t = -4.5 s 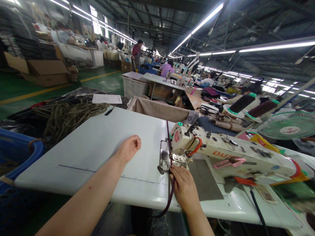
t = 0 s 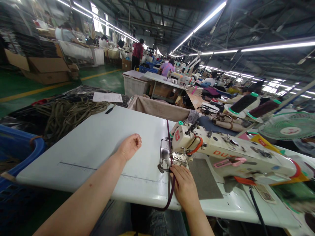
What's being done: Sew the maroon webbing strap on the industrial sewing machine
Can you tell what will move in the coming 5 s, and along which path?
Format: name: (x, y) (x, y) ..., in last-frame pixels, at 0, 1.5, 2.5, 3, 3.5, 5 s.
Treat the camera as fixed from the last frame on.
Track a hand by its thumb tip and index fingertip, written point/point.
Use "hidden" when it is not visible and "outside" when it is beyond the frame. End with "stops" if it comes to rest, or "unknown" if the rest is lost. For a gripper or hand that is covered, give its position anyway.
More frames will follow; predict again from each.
left hand: (140, 137)/(137, 138) (151, 140)/(152, 136) (166, 136)/(172, 128) (163, 132)/(165, 124) (162, 132)/(164, 125) (154, 130)/(151, 125)

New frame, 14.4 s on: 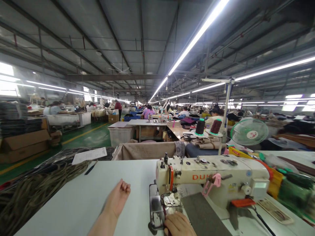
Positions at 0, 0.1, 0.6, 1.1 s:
left hand: (124, 180)/(121, 185) (124, 180)/(122, 185) (124, 182)/(122, 184) (127, 192)/(124, 185)

